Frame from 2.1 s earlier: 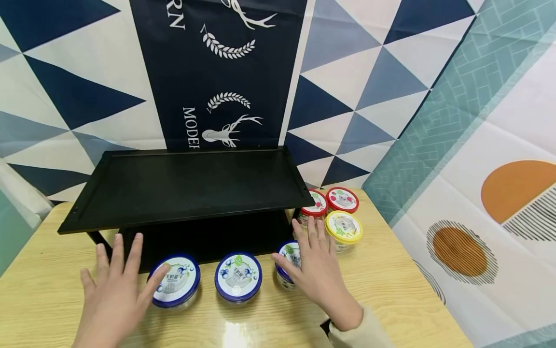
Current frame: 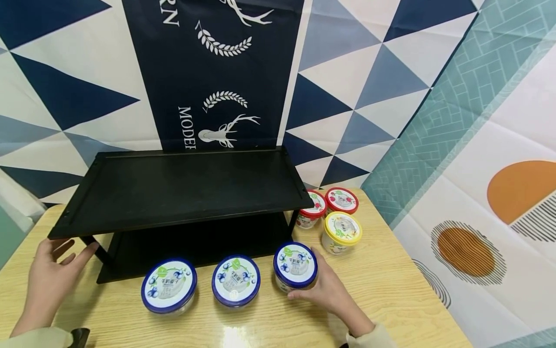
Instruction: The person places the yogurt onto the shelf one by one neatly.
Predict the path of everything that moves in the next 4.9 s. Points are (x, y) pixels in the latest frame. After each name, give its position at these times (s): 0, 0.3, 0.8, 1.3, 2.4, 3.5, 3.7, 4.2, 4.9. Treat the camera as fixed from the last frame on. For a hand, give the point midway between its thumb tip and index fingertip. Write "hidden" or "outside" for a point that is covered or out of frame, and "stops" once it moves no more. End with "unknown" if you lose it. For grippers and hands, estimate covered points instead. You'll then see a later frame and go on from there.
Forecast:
blue-lidded yogurt tub: (295, 268) (294, 267) (294, 266) (295, 266) (296, 265) (301, 259) stops
left hand: (92, 232) (99, 229) (108, 224) (108, 230) (102, 231) stops
right hand: (309, 268) (307, 268) (306, 269) (305, 268) (307, 267) (313, 259) (313, 258) stops

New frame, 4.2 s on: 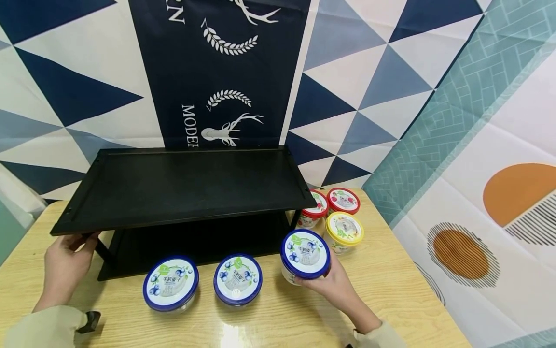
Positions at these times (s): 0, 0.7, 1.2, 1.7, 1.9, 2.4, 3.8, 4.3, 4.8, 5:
blue-lidded yogurt tub: (305, 257) (304, 255) (305, 252) (304, 251) (305, 250) (304, 249) (297, 239) (293, 234) (287, 230) (286, 228)
right hand: (315, 257) (314, 254) (315, 251) (315, 250) (315, 249) (314, 247) (308, 238) (304, 234) (299, 229) (298, 228)

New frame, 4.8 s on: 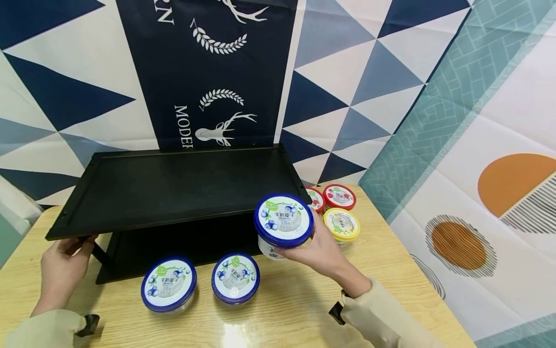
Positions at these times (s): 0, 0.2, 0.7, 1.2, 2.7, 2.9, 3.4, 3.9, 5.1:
blue-lidded yogurt tub: (283, 226) (282, 224) (279, 217) (275, 212) (240, 182) (234, 180) (219, 174) (208, 172) (184, 173)
right hand: (295, 225) (294, 223) (290, 215) (286, 210) (254, 177) (249, 174) (234, 170) (224, 167) (199, 168)

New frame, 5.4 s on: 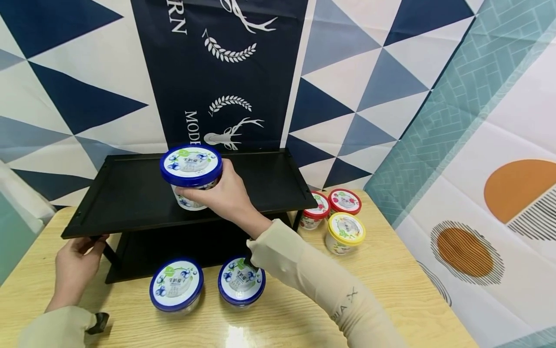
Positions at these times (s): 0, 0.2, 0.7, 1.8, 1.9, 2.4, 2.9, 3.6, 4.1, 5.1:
blue-lidded yogurt tub: (191, 177) (189, 176) (180, 175) (171, 177) (170, 177) (165, 178) (157, 179) (148, 181) (145, 183) (143, 184)
right hand: (206, 171) (203, 171) (194, 171) (184, 171) (184, 171) (178, 172) (171, 173) (163, 175) (160, 177) (159, 179)

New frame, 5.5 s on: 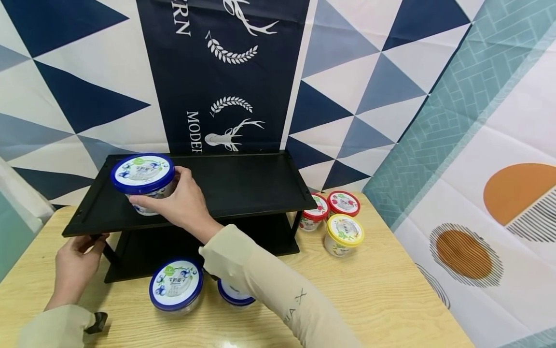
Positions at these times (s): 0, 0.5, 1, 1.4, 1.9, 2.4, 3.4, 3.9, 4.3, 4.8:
right hand: (165, 179) (190, 181) (211, 185) (227, 190) (242, 202) (256, 216) (272, 239) (275, 249) (273, 259) (272, 266)

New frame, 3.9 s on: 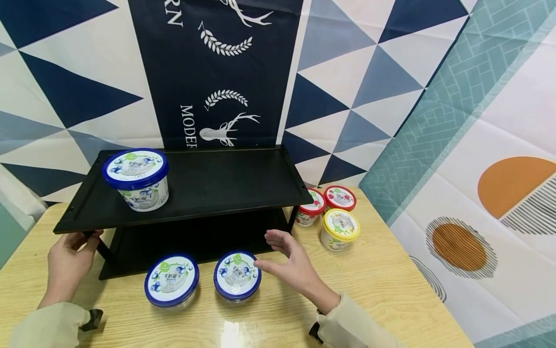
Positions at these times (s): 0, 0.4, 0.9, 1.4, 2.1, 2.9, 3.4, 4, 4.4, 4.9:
right hand: (271, 245) (269, 255) (268, 262) (262, 272) (258, 279) (251, 284) (249, 281) (249, 278) (248, 278) (253, 274)

